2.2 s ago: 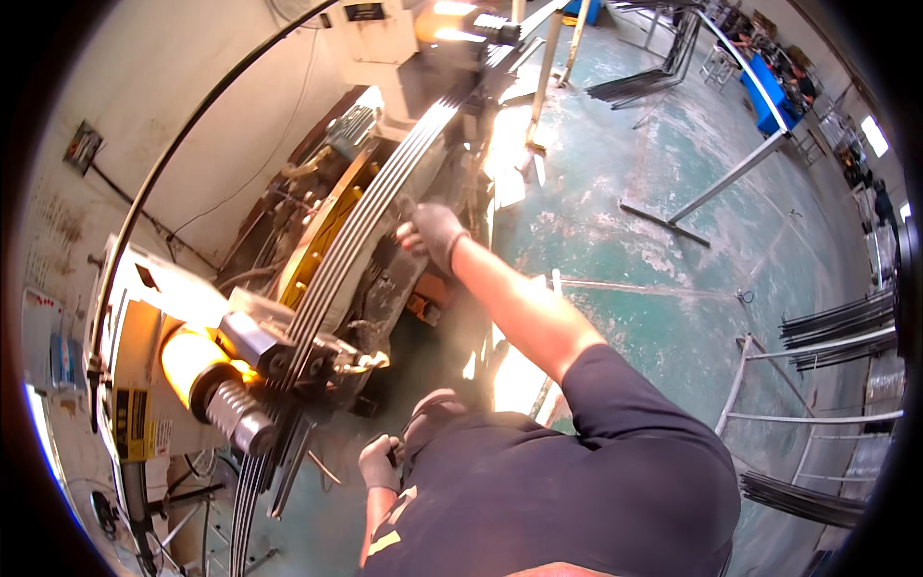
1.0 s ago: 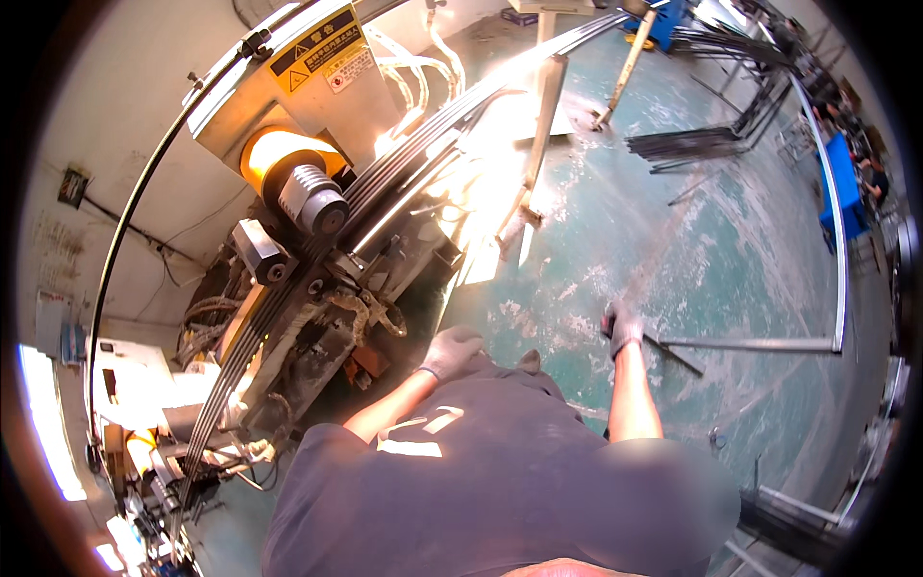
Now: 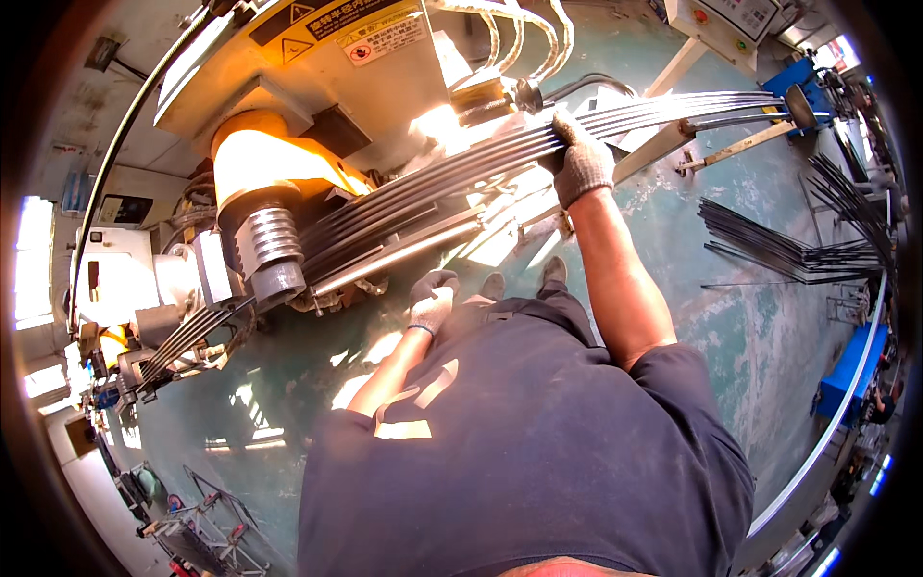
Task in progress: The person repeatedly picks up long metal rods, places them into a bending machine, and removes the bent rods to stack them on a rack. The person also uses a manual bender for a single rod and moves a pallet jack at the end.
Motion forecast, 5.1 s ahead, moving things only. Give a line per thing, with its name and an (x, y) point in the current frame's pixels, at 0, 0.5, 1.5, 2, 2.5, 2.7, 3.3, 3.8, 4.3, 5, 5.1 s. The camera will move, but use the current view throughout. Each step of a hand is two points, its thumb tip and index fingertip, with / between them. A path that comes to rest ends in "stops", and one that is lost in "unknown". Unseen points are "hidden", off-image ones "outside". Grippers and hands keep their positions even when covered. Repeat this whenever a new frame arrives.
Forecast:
bundle of long metal rods: (339, 231) (452, 181) (614, 123) (635, 119) (662, 114) (673, 111) (677, 114) (220, 291) stops
left hand: (453, 281)/(454, 279) (474, 273)/(475, 268) (591, 141)/(591, 133) (621, 113)/(612, 109) (643, 111)/(638, 114) (646, 109)/(643, 112) (660, 107)/(655, 107) (677, 102)/(670, 87) (560, 278)/(555, 271) (369, 416)/(369, 412) (347, 423)/(348, 419)
right hand: (558, 118)/(551, 118) (572, 115)/(560, 122) (643, 101)/(633, 112) (684, 108)/(676, 114) (715, 101)/(707, 107) (734, 102)/(725, 107) (736, 102)/(731, 108) (734, 124)/(726, 132) (615, 237)/(617, 244) (501, 324)/(512, 326) (484, 327)/(498, 331)

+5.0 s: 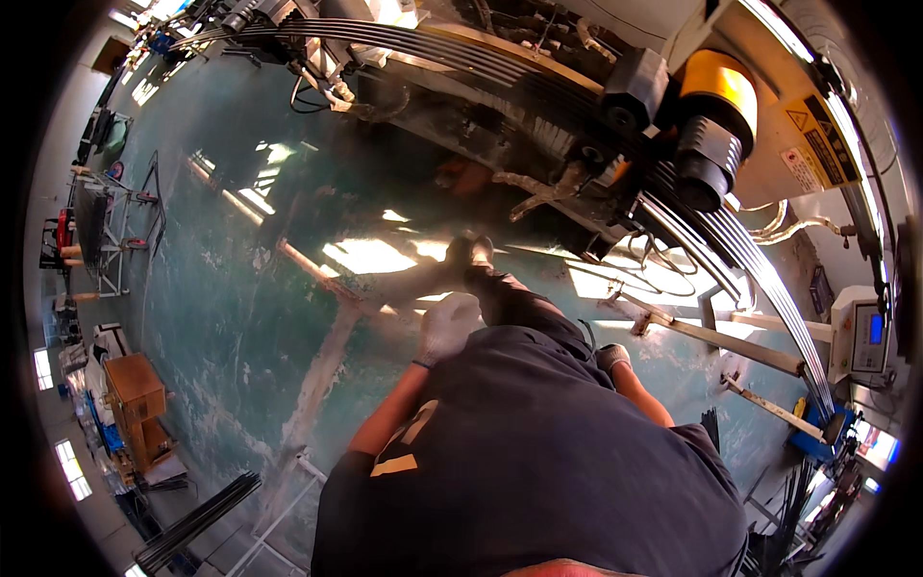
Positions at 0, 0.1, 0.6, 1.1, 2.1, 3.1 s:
left hand: (472, 308)/(471, 303) (434, 289)/(435, 287) (325, 211)/(328, 216) (268, 162)/(273, 162) (299, 173)/(303, 176) (308, 128)/(309, 132)
right hand: (594, 347)/(597, 356) (577, 334)/(580, 348) (452, 179)/(462, 183) (431, 293)/(429, 310) (424, 246)/(421, 259) (459, 83)/(466, 79)

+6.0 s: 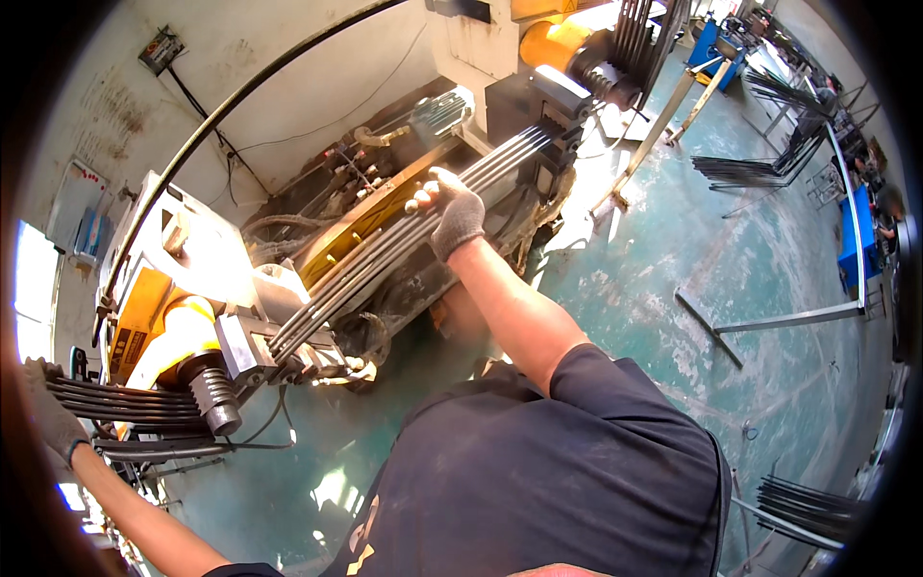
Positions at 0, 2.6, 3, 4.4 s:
bundle of long metal rods: (404, 235) (681, 405) (745, 427) (831, 349)
right hand: (442, 173)/(435, 169) (790, 412)/(778, 412) (840, 430)/(833, 428) unknown

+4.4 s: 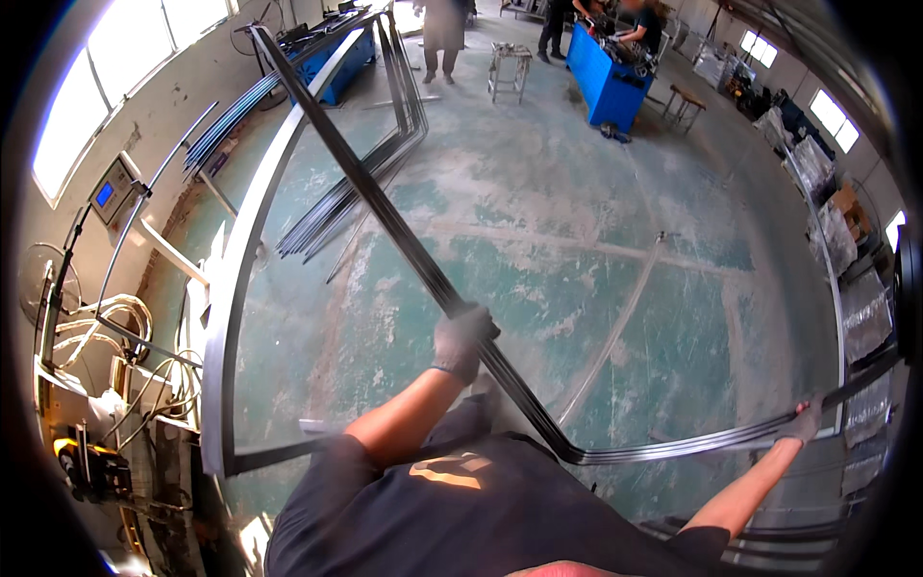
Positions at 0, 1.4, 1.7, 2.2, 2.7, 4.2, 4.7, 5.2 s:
bundle of long metal rods: (505, 375) (518, 76) (461, 66) (397, 52) (389, 62) stops
left hand: (485, 310)/(478, 308) (403, 184)/(407, 181) (368, 180)/(372, 178) (359, 148)/(357, 153) (371, 129)/(368, 137) (378, 54)/(374, 54) stops
right hand: (823, 391)/(813, 397) (511, 13)/(515, 19) (437, 7)/(440, 11) (385, 64)/(388, 66) (387, 76)/(391, 78) (465, 92)/(470, 97) (473, 100)/(479, 106) (474, 100)/(478, 105)

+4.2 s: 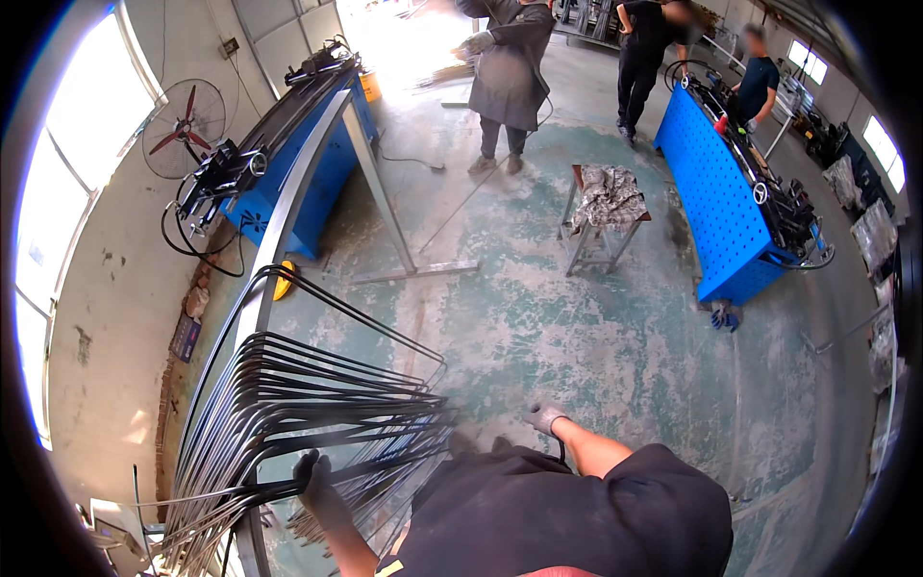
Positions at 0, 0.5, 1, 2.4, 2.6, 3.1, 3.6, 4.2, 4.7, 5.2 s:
bundle of long metal rods: (346, 473) (340, 477) (342, 477) (303, 301) hidden hidden hidden hidden hidden hidden
left hand: (316, 466)/(309, 455) (319, 468)/(313, 457) (319, 467)/(312, 457) (354, 215)/(347, 201) (296, 183)/(290, 176) (281, 182)/(280, 199) (287, 179)/(289, 194) (288, 168)/(284, 190) (290, 176)/(281, 196) (288, 172)/(288, 187)
right hand: (526, 416)/(534, 414) (540, 417)/(550, 419) (542, 419)/(548, 421) (527, 288)/(536, 289) (555, 283)/(564, 284) (499, 199)/(506, 205) (496, 202)/(503, 206) (481, 197)/(487, 203) stops

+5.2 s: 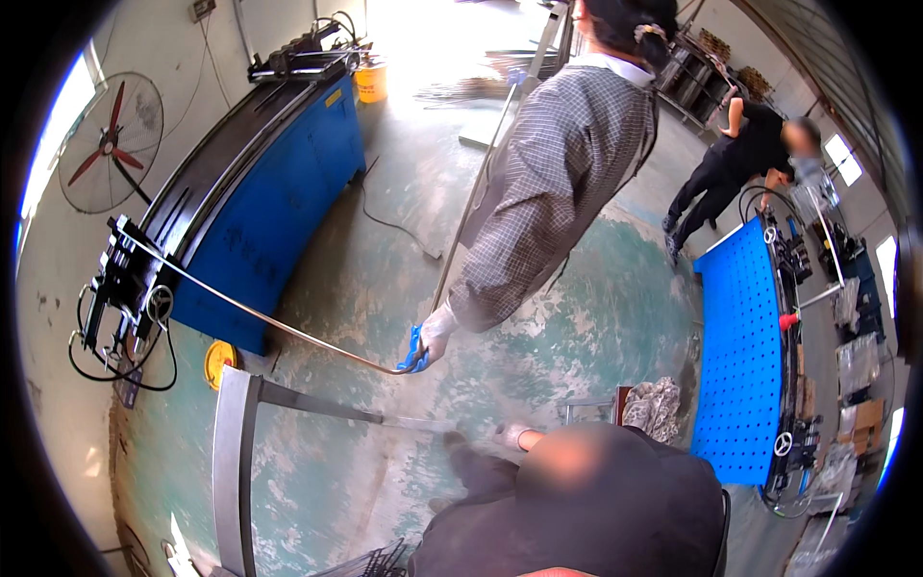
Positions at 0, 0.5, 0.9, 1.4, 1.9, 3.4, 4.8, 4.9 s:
left hand: (214, 567)/(222, 571) (215, 557)/(224, 562) (219, 562)/(220, 560) (212, 552)/(209, 549) (212, 550)/(210, 548) (217, 559)/(216, 557) stops
right hand: (492, 439)/(497, 435) (493, 449)/(496, 447) (500, 487)/(500, 482) (510, 541)/(503, 527) unknown

